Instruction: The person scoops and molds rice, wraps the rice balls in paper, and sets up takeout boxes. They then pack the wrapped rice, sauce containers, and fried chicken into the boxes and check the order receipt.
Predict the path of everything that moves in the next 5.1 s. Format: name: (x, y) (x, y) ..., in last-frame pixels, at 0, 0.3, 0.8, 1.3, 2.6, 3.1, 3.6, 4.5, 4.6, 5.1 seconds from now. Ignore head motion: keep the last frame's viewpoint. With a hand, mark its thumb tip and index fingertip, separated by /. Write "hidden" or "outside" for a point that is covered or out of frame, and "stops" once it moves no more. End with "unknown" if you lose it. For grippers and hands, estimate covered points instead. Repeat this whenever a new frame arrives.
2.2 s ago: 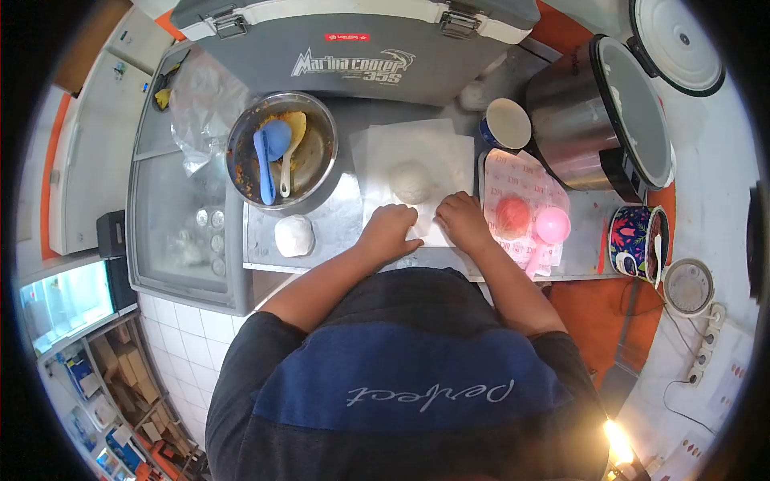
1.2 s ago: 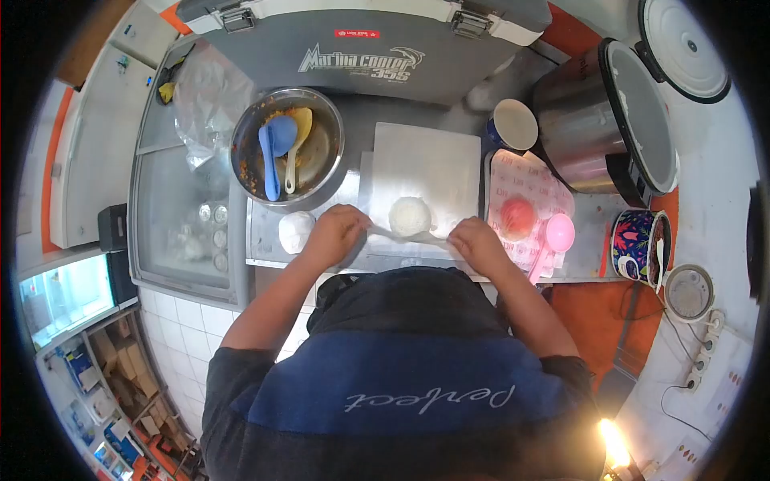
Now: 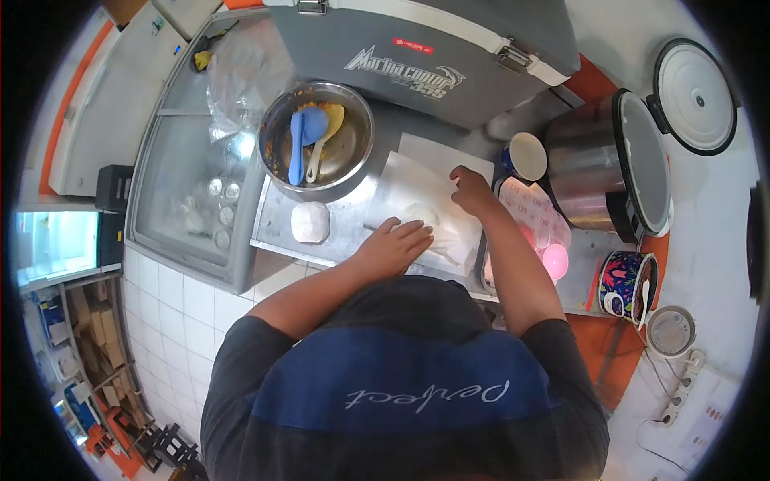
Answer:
rice ball wrapped in white paper: (420, 219) (410, 232) (420, 230) (428, 224) (388, 194) (277, 213) (289, 212) stops
white wrapping paper sheet: (425, 209) (407, 213) (418, 223) (429, 220) hidden hidden hidden hidden hidden hidden
red rice mold: (526, 236) (526, 236) (526, 236) (526, 236) (526, 236) (516, 237) (442, 204) stops
left hand: (410, 258)/(429, 239) (411, 258)/(425, 243) (398, 232)/(402, 227) (406, 209)/(409, 201) (395, 198)/(384, 186) (289, 217)/(262, 194) (291, 212)/(261, 195) (278, 285)/(289, 263) (276, 294)/(289, 272) (283, 302)/(278, 276)
right hand: (455, 196)/(451, 176) (438, 239)/(429, 220) (440, 254)/(437, 241) (450, 235)/(456, 227) (394, 221)/(407, 193) (507, 246)/(525, 223) (442, 224)/(458, 199) (399, 319)/(402, 319) (387, 322)/(390, 322) (361, 310)/(363, 305)

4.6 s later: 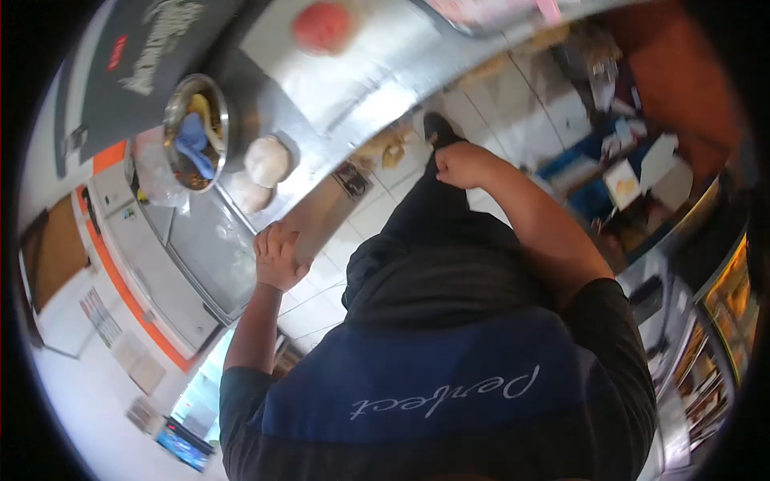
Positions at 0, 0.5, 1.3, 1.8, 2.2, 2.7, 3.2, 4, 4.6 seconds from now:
blue takeout box: hidden hidden hidden hidden (450, 147) (461, 229) (537, 139) outside hidden
left hand: (309, 257)/(295, 231) (322, 258)/(303, 241) (317, 257)/(300, 242) (316, 255)/(302, 242) (314, 256)/(304, 242) (385, 292)/(381, 247) (275, 91)/(230, 84) unknown
right hand: (441, 179)/(450, 176) (430, 187)/(429, 181) (357, 110)/(373, 93) (383, 117)/(380, 107) (469, 177)/(468, 170) (505, 275)/(498, 257) (588, 234)/(601, 178) unknown

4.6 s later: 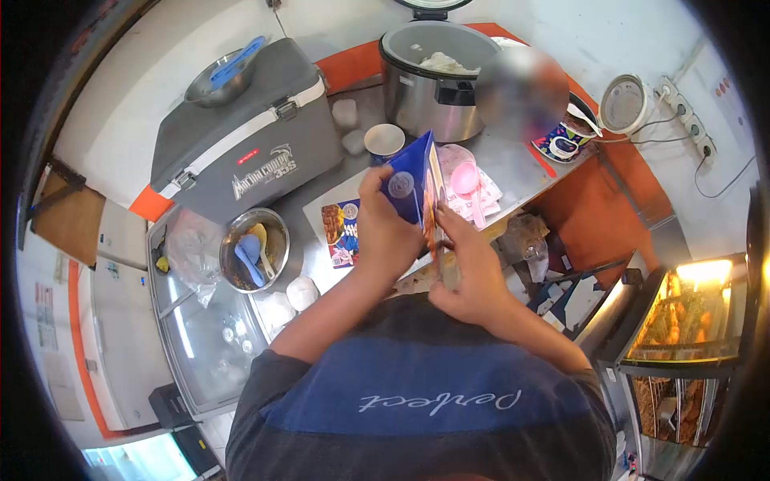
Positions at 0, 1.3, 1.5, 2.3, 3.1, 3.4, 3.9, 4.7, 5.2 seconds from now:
rice ball wrapped in white paper: (302, 293) (302, 293) (302, 293) (301, 292) (272, 322) (303, 344) (537, 421) hidden hidden
blue takeout box: (415, 192) (437, 326) (420, 342) (216, 367) (242, 317) (283, 324) (575, 441) (613, 437) hidden
left hand: (423, 212)/(382, 165) (392, 325)/(408, 283) (377, 354)/(394, 328) (228, 407)/(208, 376) (271, 346)/(249, 309) (319, 353)/(293, 319) (525, 436)/(553, 414) (351, 341)/(339, 323) (279, 361)/(266, 340)
right hand: (427, 277)/(445, 212) (523, 313)/(513, 285) (484, 291)/(475, 278) (298, 305)/(320, 283) (271, 330)/(280, 302) (314, 354)/(324, 327) (550, 430)/(574, 410) (605, 419)/(613, 419) (367, 245)/(386, 226)

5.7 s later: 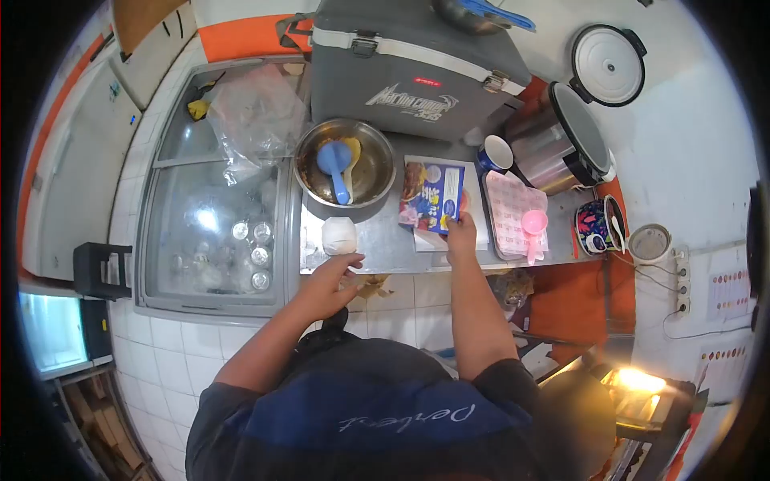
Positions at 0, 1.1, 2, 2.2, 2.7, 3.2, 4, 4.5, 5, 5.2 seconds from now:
rice ball wrapped in white paper: (339, 236) (339, 236) (339, 236) (339, 236) (339, 236) (339, 237) (442, 360) (502, 423) (515, 475) (526, 471)
blue takeout box: (432, 196) (548, 371) (534, 324) (538, 318) (458, 307) (282, 297) (405, 266) (511, 420) (519, 472) (527, 469)
left hand: (358, 289)/(361, 258) (553, 389)/(572, 341) (513, 321)/(506, 246) (489, 333)/(495, 262) (392, 316)/(420, 303) (267, 350)/(240, 292) (375, 307)/(368, 255) (487, 432)/(520, 410) outside/(531, 468) outside/(541, 464)
right hand: (444, 218)/(449, 212) (548, 378)/(562, 357) (544, 357)/(548, 344) (570, 335)/(593, 311) (514, 319)/(496, 287) (339, 227)/(351, 222) (391, 289)/(428, 256) (496, 440)/(510, 430) outside outside

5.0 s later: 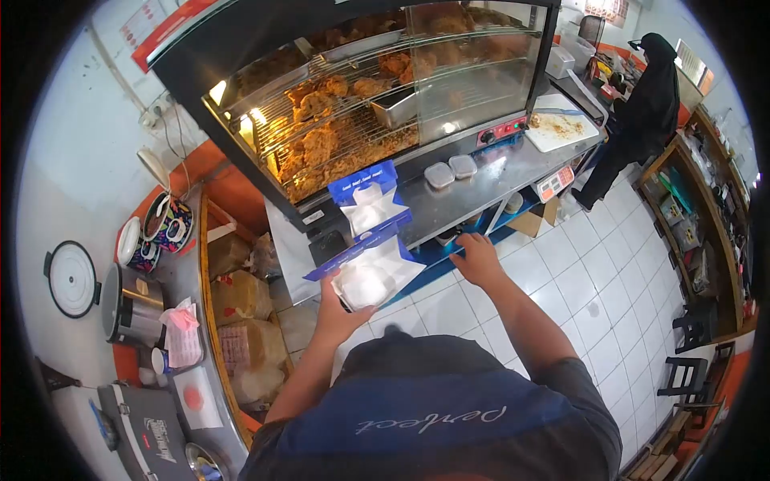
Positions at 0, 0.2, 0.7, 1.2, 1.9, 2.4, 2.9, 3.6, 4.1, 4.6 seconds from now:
rice ball wrapped in white paper: (362, 286) (361, 260) (413, 200) (450, 185) (450, 185) (450, 185) (450, 185) (450, 185) (450, 185) hidden
blue takeout box: (367, 267) (368, 248) (427, 196) (451, 182) (454, 182) (454, 182) (454, 182) (454, 182) (454, 182) (446, 180)
small lidded sauce container: (439, 176) (439, 176) (455, 171) (492, 168) (391, 205) (378, 204) hidden hidden hidden hidden
small lidded sauce container: (462, 166) (462, 166) (462, 166) (462, 166) (462, 166) (462, 166) (462, 166) (462, 166) (500, 158) (482, 177)
left hand: (374, 309)/(339, 271) (371, 283)/(340, 244) (419, 209)/(397, 176) (447, 194)/(422, 181) (382, 227)/(370, 209) (374, 237)/(366, 216) (376, 231)/(362, 211) (376, 234)/(364, 211) (389, 210)/(385, 196) (466, 194)/(459, 169)
right hand: (455, 258)/(460, 243) (443, 212)/(444, 194) (464, 179)/(456, 166) (500, 179)/(491, 158) (405, 213)/(390, 192) (387, 215)/(377, 193) (395, 242)/(394, 225) (398, 238)/(399, 222) (495, 165)/(502, 150) (493, 174)/(489, 156)

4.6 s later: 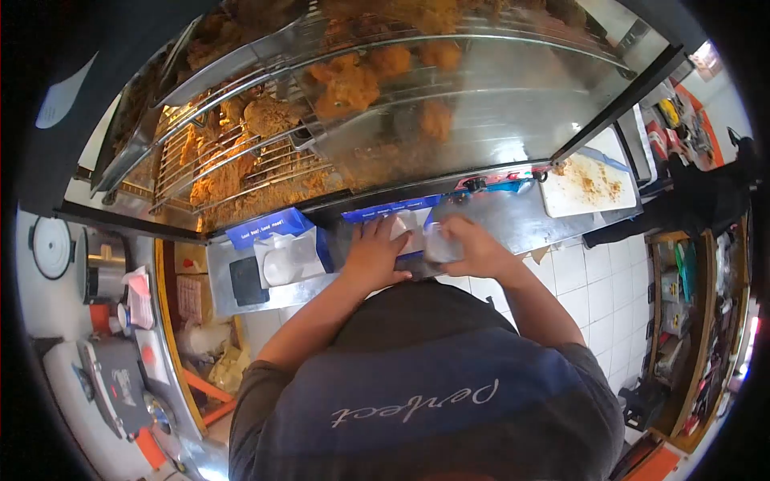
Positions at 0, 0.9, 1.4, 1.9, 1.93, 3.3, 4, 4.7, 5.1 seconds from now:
clear plastic glove: hidden hidden hidden (574, 133) (567, 129) (323, 189) (212, 240) (197, 228) (197, 223)
left hand: (403, 270)/(407, 233) (392, 270)/(390, 243) (388, 269)/(395, 252) (374, 288)/(371, 263) (377, 287)/(375, 261) (349, 240)/(343, 226) (240, 303)/(221, 302) (271, 288)/(256, 281) (289, 312)/(283, 306)
right hand: (447, 263)/(453, 235) (415, 240)/(404, 225) (461, 258)/(447, 242) (580, 153)/(580, 145) (573, 145)/(574, 138) (365, 243)/(351, 228) (229, 255)/(218, 215) (174, 319)/(167, 181) (193, 296)/(143, 161)

